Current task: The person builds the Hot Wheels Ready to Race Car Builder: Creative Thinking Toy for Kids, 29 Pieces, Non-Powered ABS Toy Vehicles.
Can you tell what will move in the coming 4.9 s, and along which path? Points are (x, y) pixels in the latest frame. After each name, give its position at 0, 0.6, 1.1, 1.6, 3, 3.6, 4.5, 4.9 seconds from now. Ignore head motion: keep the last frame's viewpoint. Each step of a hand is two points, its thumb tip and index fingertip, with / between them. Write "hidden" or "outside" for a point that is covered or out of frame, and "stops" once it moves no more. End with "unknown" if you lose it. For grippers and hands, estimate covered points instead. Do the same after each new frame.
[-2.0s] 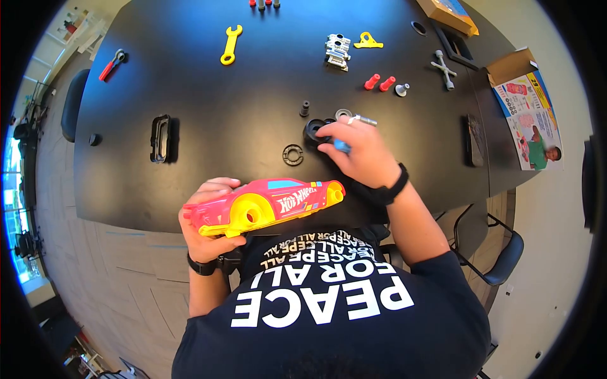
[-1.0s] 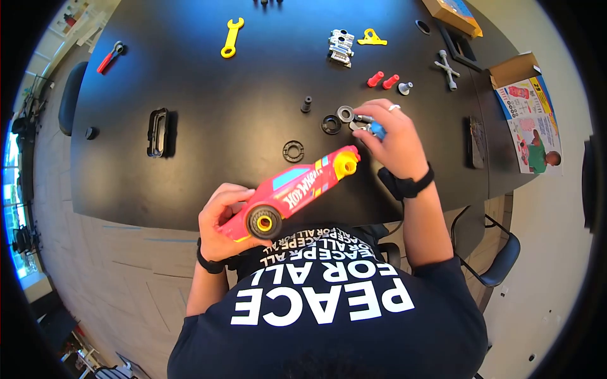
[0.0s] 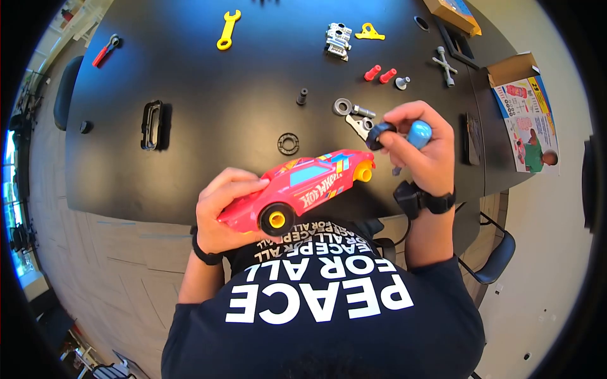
red and yellow toy car body: (299, 189) (298, 175) (302, 170) (302, 169) (295, 166) (290, 150) (276, 147) (277, 147)
blue-handled toy screwdriver: (415, 138) (330, 198) (333, 208) (358, 193) (378, 196) (403, 177) (352, 191) (347, 194)
wide black toy tire: (276, 219) (293, 205) (295, 202) (291, 200) (277, 195) (286, 183) hidden hidden
black toy wheel rim: (380, 135) (294, 206) (296, 202) (291, 200) (277, 196) (289, 184) hidden hidden
black toy bolt: (302, 97) (302, 97) (302, 97) (302, 97) (314, 176) (292, 185) (301, 188) (307, 186)
left hand: (282, 235)/(265, 179) (296, 222)/(277, 165) (299, 211)/(282, 164) (293, 212)/(272, 160) (275, 196)/(262, 160) (275, 184)/(260, 150) (264, 185)/(273, 158) (270, 192)/(283, 163)
right hand: (382, 136)/(385, 115) (301, 203)/(304, 188) (303, 215)/(297, 186) (323, 201)/(325, 174) (339, 202)/(328, 191) (441, 161)/(417, 141) (354, 196)/(360, 168) (351, 197)/(352, 174)

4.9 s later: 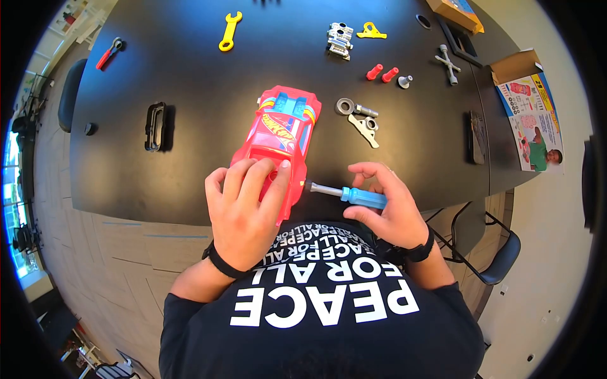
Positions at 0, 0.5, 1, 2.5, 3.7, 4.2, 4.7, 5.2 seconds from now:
red and yellow toy car body: (278, 147) (278, 148) hidden (258, 185) (252, 156) (257, 173) (259, 172) (249, 187)
blue-handled toy screwdriver: (349, 194) (344, 196) (339, 201) (356, 112) (296, 200) (356, 174) (342, 167) (357, 160)
wide black toy tire: hidden hidden hidden (220, 218) (214, 184) (215, 195) (213, 182) (211, 168)
black toy wheel rim: hidden hidden hidden (219, 219) (213, 185) (215, 197) hidden hidden
narrow black toy tire: (287, 141) (287, 141) (287, 141) (287, 141) (298, 178) (314, 166) (312, 174) (296, 155)
black toy bolt: (308, 186) (306, 186) (306, 189) (219, 221) (212, 186) (214, 198) hidden hidden
gray toy wheel rim: (344, 106) (344, 106) (344, 106) (344, 106) (338, 157) stops
right hand: (353, 197)/(354, 174) (351, 185)/(343, 172) (338, 199)/(333, 174) (345, 115)/(346, 97) (303, 200)/(289, 184) (319, 184)/(316, 148) (313, 175)/(307, 147) (339, 173)/(341, 144)

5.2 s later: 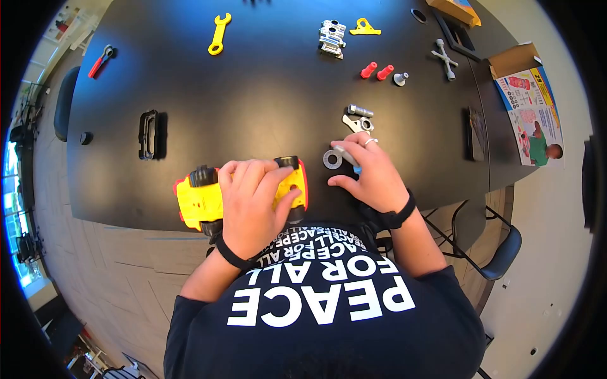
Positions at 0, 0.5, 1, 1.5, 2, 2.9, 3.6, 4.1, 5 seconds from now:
red and yellow toy car body: (243, 194) (234, 192) (233, 192) (230, 186) (237, 184) (234, 184) stops
blue-handled toy screwdriver: (352, 162) (344, 153) (298, 113) (327, 123) (328, 184) (351, 146) (322, 180) (313, 183) (335, 179)
wide black toy tire: (203, 177) (194, 173) (192, 173) (185, 187) (192, 195) stops
black toy wheel rim: hidden hidden hidden (184, 185) (190, 196) stops
narrow black toy tire: (286, 163) (267, 109) (267, 109) (293, 128) (287, 191) stops
black toy bolt: hidden hidden hidden (182, 183) (188, 196) stops
gray toy wheel rim: (332, 159) (332, 159) (332, 159) (332, 159) (332, 159) (319, 150) (300, 191) stops
left hand: (292, 193)/(287, 164) (282, 196)/(258, 149) (252, 220)/(238, 159) (248, 198)/(243, 159) (255, 179)/(257, 160) (293, 205)/(267, 158) (291, 204)/(267, 162) (289, 202)/(266, 161) (287, 199)/(266, 162)
right hand: (334, 176)/(336, 146) (327, 155)/(329, 141) (297, 126)/(303, 108) (292, 146)/(284, 107) (290, 204)/(285, 158) (318, 167)/(304, 118) (282, 217)/(292, 174) (275, 221)/(287, 173) (299, 190)/(292, 177)

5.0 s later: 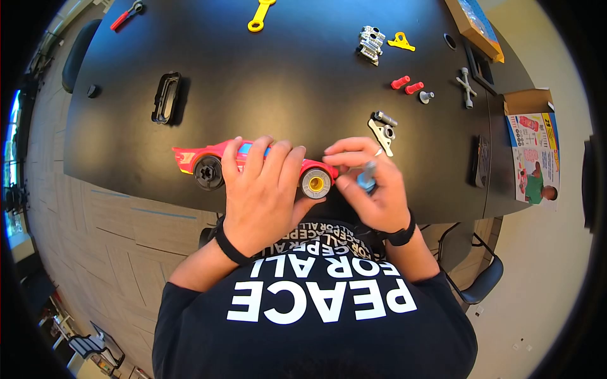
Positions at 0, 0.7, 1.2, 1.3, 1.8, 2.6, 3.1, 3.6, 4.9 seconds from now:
blue-handled toy screwdriver: (367, 177) (420, 148) (379, 194) (361, 201) (397, 158) (343, 187) (350, 178) (353, 176) (347, 185)
gray toy bolt: (386, 118) (358, 139) (324, 175) (318, 175) (325, 173) (321, 179) stops
left hand: (309, 189)/(299, 148) (297, 176)/(300, 145) (297, 175)/(300, 141) unknown
right hand: (329, 182)/(327, 168) (367, 143)/(367, 123) (333, 175)/(328, 163) (331, 182)/(324, 171) (391, 166)/(397, 130) (373, 217)/(353, 197) (350, 203)/(341, 161) (354, 187)/(358, 146) (356, 208)/(357, 176)

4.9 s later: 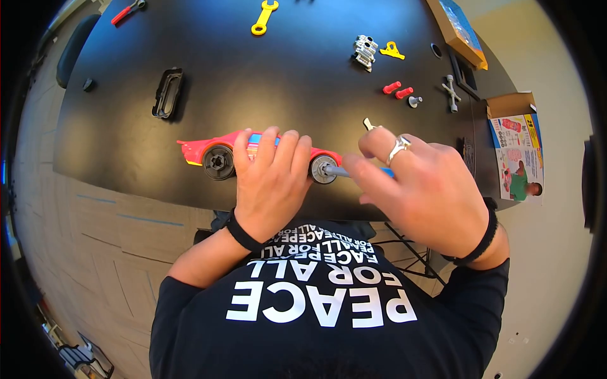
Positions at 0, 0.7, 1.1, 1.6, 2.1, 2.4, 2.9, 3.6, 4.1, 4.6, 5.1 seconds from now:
red and yellow toy car body: (260, 154) (260, 155) (260, 155) (261, 154) (263, 155) (272, 160) (319, 124) (357, 170) (310, 163) (318, 165) (338, 163)
blue-handled toy screwdriver: (356, 171) (353, 170) (350, 184) (356, 171) (436, 118) (391, 136) (454, 141) (410, 123) (421, 117) (414, 108) (406, 137)
wide black toy tire: (219, 162) (219, 162) (219, 162) (219, 161) (219, 161) (220, 163) (365, 169) (376, 216) (350, 210) (356, 211) (367, 202)
narrow black toy tire: (323, 168) (323, 168) (323, 168) (324, 167) (323, 173) (320, 177) (360, 101) (341, 119) (331, 129) (346, 132) (355, 124)
gray toy wheel rim: (324, 170) (324, 169) (324, 169) (324, 169) (324, 175) (321, 179) (371, 99) (351, 118) (340, 128) (354, 130) hidden
gray toy bolt: (329, 170) (328, 169) (326, 170) (328, 168) (325, 176) (322, 181) (376, 96) (356, 116) (345, 127) (359, 130) hidden
flat silver bumper plate: (370, 125) (370, 125) (370, 125) (370, 125) (370, 125) (378, 133) (420, 131) (373, 126) (285, 120) (303, 121) (332, 115)
short gray flanged screw: (414, 101) (414, 101) (414, 101) (414, 101) (414, 101) (414, 101) (414, 101) hidden hidden hidden (375, 138)
red toy bolt: (404, 93) (404, 93) (404, 93) (404, 93) (404, 93) (404, 93) (404, 93) (404, 93) (404, 93) (401, 92) (417, 91)
left hand: (302, 168)/(305, 136) (300, 169)/(306, 136) (302, 169)/(305, 137) (309, 167)/(304, 138) (295, 166)/(305, 137) (293, 168)/(309, 146) (324, 147)/(304, 94) (360, 150)/(359, 132) (292, 145)/(293, 116) (309, 144)/(311, 121) (340, 143)/(338, 127)
right hand: (363, 193)/(366, 162) (361, 181)/(376, 166) (374, 183)/(375, 173) (371, 188)/(382, 164) (420, 119)/(429, 117) (379, 141)/(393, 130) (415, 132)/(420, 117) (384, 116)/(402, 108) (411, 114)/(414, 104) (407, 111)/(412, 97) (378, 149)/(379, 127)

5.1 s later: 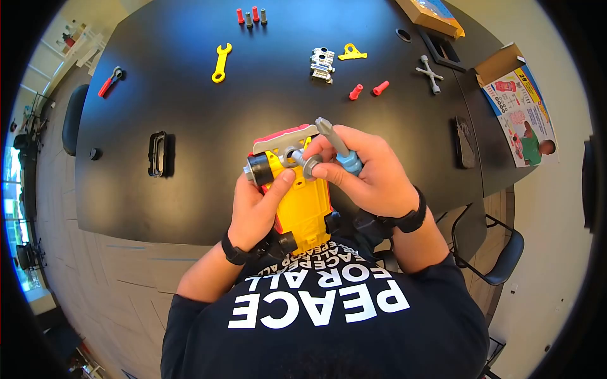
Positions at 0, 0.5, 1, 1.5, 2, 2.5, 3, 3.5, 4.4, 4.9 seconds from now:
red and yellow toy car body: (296, 189) (284, 182) (263, 159) (263, 160) (250, 172) (260, 173) (276, 167) (263, 180) (270, 173) (276, 169)
blue-handled toy screwdriver: (341, 152) (339, 189) (338, 174) (327, 179) (367, 118) (379, 121) (338, 112) (323, 102) (319, 169) (374, 99)
narrow black toy tire: (304, 149) (311, 139) (296, 121) (295, 121) (287, 205) hidden hidden hidden hidden hidden
gray toy bolt: hidden hidden hidden hidden (288, 209) (312, 194) (328, 187) (314, 204) (319, 199) (325, 196)
short gray flanged screw: (307, 164) (287, 154) (284, 157) (291, 160) hidden hidden hidden hidden hidden hidden
silver toy engine piece: (322, 72) (322, 72) (322, 72) (322, 72) (322, 72) (322, 72) (322, 72) (324, 106) (308, 171) (315, 165)
left hand: (290, 172)/(291, 155) (284, 185)/(272, 153) (276, 183)/(245, 157) (270, 172)/(247, 163) (269, 179)/(272, 177) (294, 181)/(294, 176) (316, 200)/(316, 172) (278, 217)/(279, 193) (280, 195)/(284, 180) (283, 191)/(289, 174)
right hand: (313, 173)/(309, 151) (318, 191)/(328, 181) (335, 188)/(319, 154) (323, 195)/(320, 173) (361, 119)/(362, 104) (371, 124)/(373, 115) (330, 116)/(329, 90) (323, 107)/(321, 92) (315, 171)/(309, 162) (360, 100)/(359, 86)

